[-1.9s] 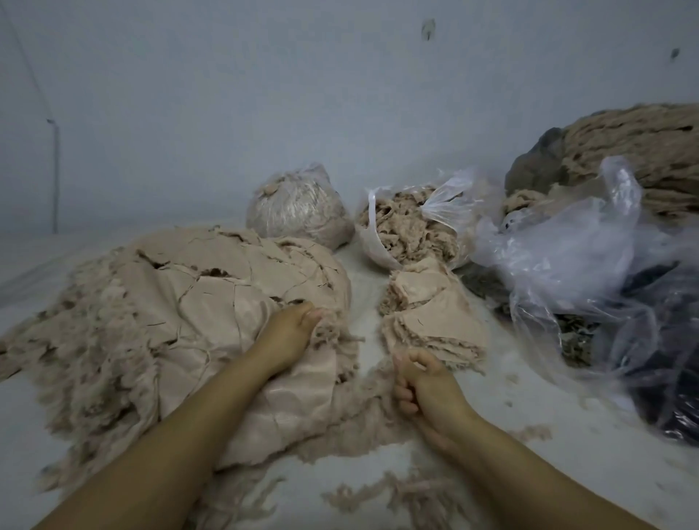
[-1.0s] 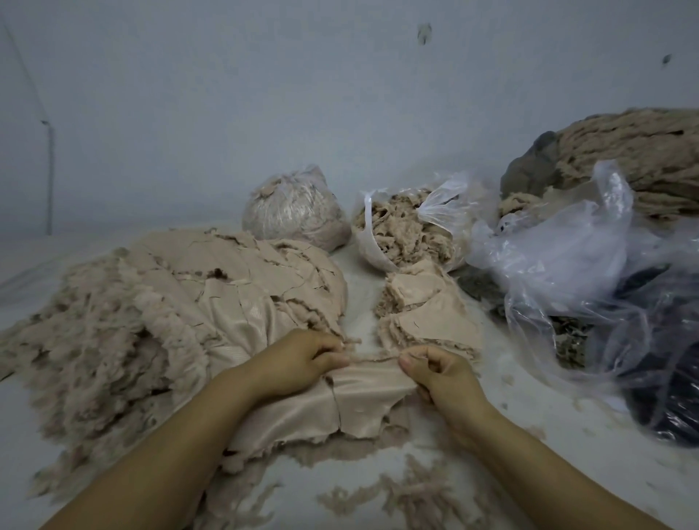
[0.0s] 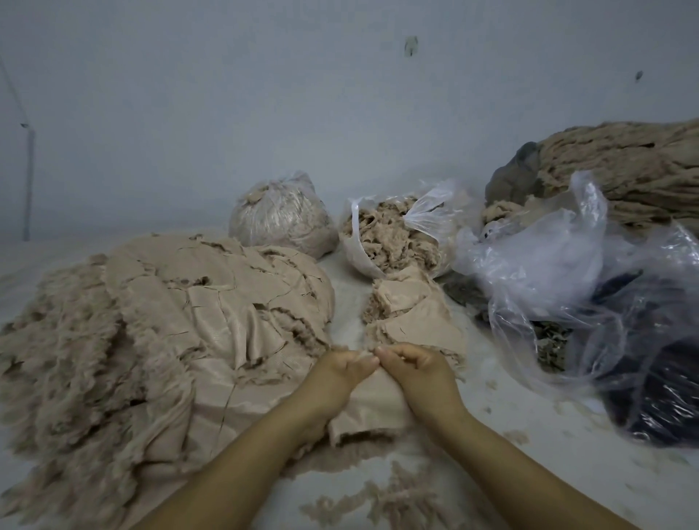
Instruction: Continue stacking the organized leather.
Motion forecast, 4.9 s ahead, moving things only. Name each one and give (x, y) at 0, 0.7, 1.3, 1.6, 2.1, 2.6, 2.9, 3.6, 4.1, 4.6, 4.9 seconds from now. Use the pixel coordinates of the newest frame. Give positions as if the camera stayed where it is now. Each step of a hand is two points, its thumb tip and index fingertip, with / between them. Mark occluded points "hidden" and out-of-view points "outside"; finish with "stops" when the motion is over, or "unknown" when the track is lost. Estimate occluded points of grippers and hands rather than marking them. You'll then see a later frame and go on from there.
large beige pre-cut leather sheet: (213, 333) (214, 335) (217, 323) (215, 322) (203, 318) (235, 326) (228, 325) (238, 328) stops
beige leather piece: (371, 407) (383, 392) (411, 320) (417, 326) stops
beige leather piece: hidden hidden hidden (261, 427) (309, 409) (366, 413) (373, 402) (382, 379) (364, 386) (361, 379) (374, 372)
left hand: (375, 353)/(380, 372) (366, 355)/(347, 380) (350, 296)/(355, 314) (327, 363)/(310, 378) (305, 347)/(281, 365) (363, 350)/(337, 377) (325, 397)/(283, 388) (370, 355)/(372, 375) (342, 334)/(368, 348) (357, 337)/(368, 349) (341, 333)/(356, 352)
right hand: (374, 347)/(368, 358) (402, 338)/(405, 364) (427, 278)/(426, 287) (355, 348)/(353, 359) (338, 393)/(360, 407) (360, 360)/(373, 383) (388, 348)/(394, 377) (390, 358)/(380, 354) (374, 363)/(361, 358) (371, 353)/(355, 370) (394, 354)/(384, 360)

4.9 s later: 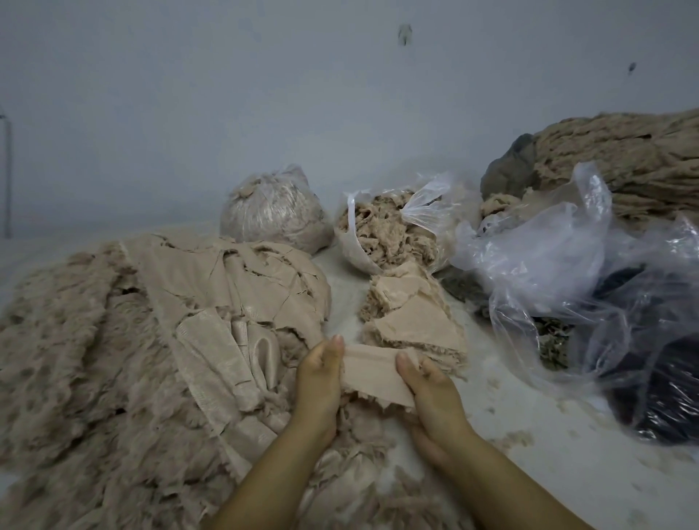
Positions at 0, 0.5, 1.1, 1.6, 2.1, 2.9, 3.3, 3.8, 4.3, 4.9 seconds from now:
beige leather piece: (375, 374) (379, 374) (385, 348) (404, 319) (413, 319) stops
beige leather piece: hidden hidden hidden hidden (365, 408) (387, 391) (380, 399) (406, 394) (396, 376) (394, 394)
left hand: (339, 333)/(355, 353) (346, 337)/(349, 373) (359, 327)/(374, 344) (368, 406)/(360, 401) (347, 348)/(345, 366) (353, 368)/(337, 392) (354, 388)/(344, 408) (357, 380)/(330, 412) (387, 356)/(385, 361) (394, 360)/(384, 354)
right hand: (394, 354)/(384, 360) (398, 355)/(388, 355) (398, 322)/(394, 337) (401, 325)/(405, 329) (365, 369)/(380, 378) (398, 340)/(408, 359) (355, 392)/(373, 377) (411, 334)/(416, 356) (411, 332)/(407, 341) (382, 355)/(370, 358)

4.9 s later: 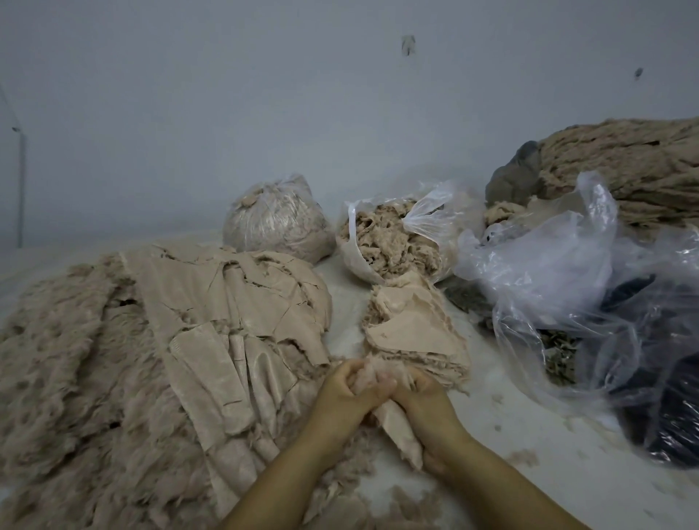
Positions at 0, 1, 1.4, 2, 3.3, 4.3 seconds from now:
beige leather piece: (393, 410) (392, 393) (377, 404) (386, 398) (413, 314) (413, 314)
left hand: (393, 375)/(383, 367) (333, 357)/(342, 373) (325, 353)/(339, 371) (357, 363)/(369, 370) (353, 454)/(361, 437) (346, 394)/(320, 408)
right hand: (381, 368)/(369, 372) (390, 365)/(390, 374) (376, 376)/(377, 387) (409, 350)/(405, 376) (384, 412)/(418, 445) (375, 400)/(366, 400)

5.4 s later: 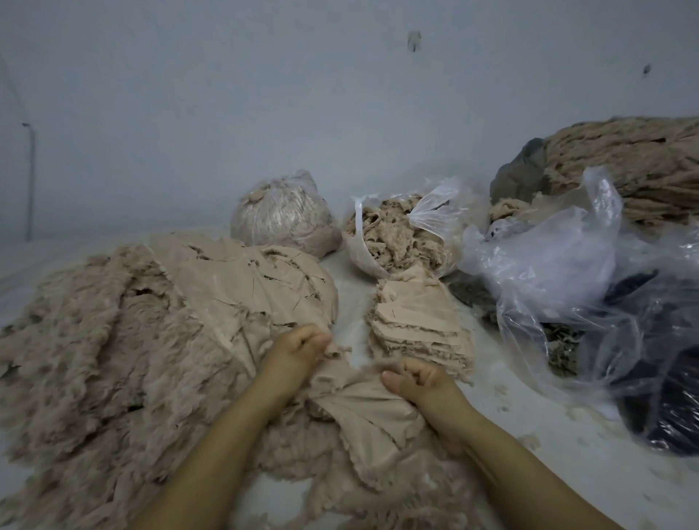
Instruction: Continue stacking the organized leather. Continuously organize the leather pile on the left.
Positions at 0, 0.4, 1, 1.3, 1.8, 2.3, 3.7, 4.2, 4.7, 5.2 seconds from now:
large beige pre-cut leather sheet: (240, 306) (251, 313) stops
beige leather piece: (371, 421) (376, 431) (383, 419) (374, 425) (390, 407) (402, 414) (390, 408) (391, 409) (405, 385) (418, 406)
left hand: (332, 335)/(330, 355) (376, 383)/(347, 393) (365, 406)/(322, 399) (365, 395)/(345, 398) (320, 387)/(326, 389) (368, 375)/(352, 399) (385, 354)/(380, 378) (386, 356)/(384, 385) (362, 340)/(364, 361) (414, 345)/(414, 358)
right hand: (377, 377)/(400, 393) (372, 373)/(380, 387) (380, 378)/(378, 384) (381, 377)/(394, 393) (391, 380)/(388, 387) (387, 377)/(389, 390) (408, 356)/(396, 379) (412, 346)/(390, 371) (453, 338)/(438, 363) (408, 330)/(402, 354)

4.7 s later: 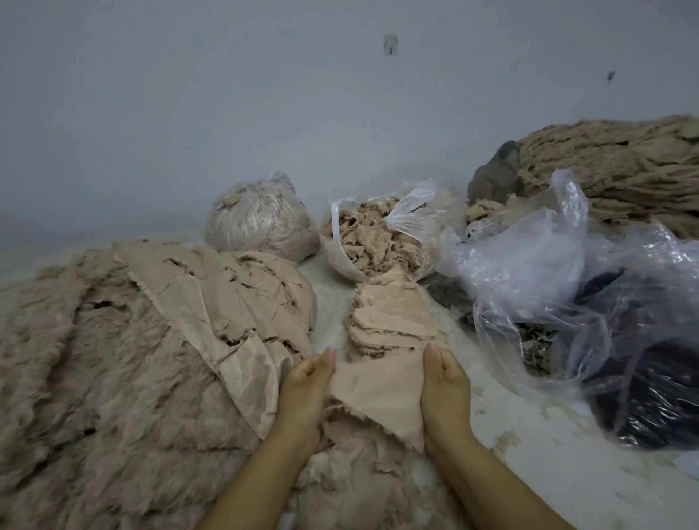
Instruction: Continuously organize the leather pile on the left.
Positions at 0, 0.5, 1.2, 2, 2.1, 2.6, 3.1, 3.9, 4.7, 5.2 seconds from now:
beige leather piece: (382, 393) (394, 415) (377, 404) (356, 380) (355, 378) (345, 387) (358, 390) (392, 313) stops
beige leather piece: hidden hidden hidden hidden hidden hidden hidden hidden (351, 403) (388, 414)
left hand: (338, 348)/(341, 370) (390, 353)/(391, 365) (386, 355)/(398, 370) (346, 336)/(362, 348) (334, 336)/(350, 346) (323, 329)/(326, 353) (381, 334)/(382, 352) (349, 368)/(355, 369) (325, 378)/(334, 362) (344, 371)/(348, 390)
right hand: (430, 342)/(415, 368) (384, 336)/(378, 361) (411, 332)/(417, 372) (387, 341)/(363, 364) (343, 383)/(338, 388) (338, 416)/(351, 434) (365, 368)/(372, 366) (356, 436)/(354, 422) (390, 372)/(403, 398) (387, 353)/(400, 369)

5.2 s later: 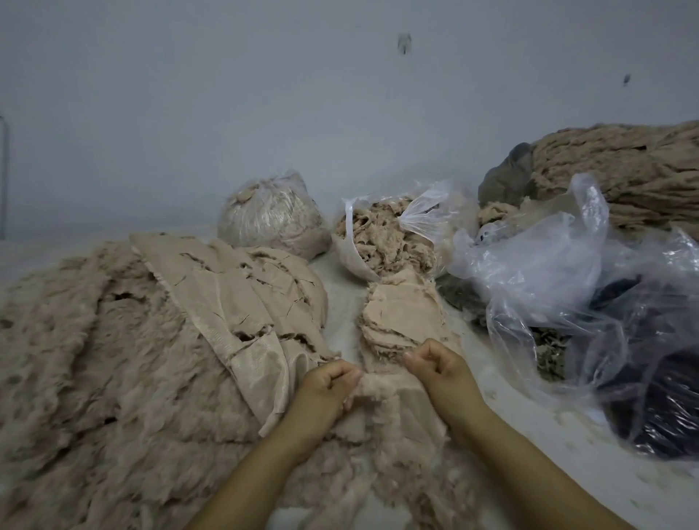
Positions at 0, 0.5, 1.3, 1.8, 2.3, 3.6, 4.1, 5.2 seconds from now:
beige leather piece: (402, 413) (415, 398) (405, 401) (431, 394) (428, 374) (409, 379) (382, 372) (405, 313)
left hand: (358, 369)/(362, 388) (350, 368)/(354, 385) (371, 379)/(374, 393) (351, 377)/(355, 392) (384, 375)/(381, 372) (402, 346)/(410, 350) (384, 335)/(391, 341) (342, 401)/(337, 401)
right hand: (401, 353)/(414, 369) (415, 346)/(423, 366) (417, 334)/(412, 357) (435, 341)/(424, 344) (444, 329)/(429, 331) (433, 339)/(430, 360) (418, 334)/(403, 364) (367, 374)/(363, 395)

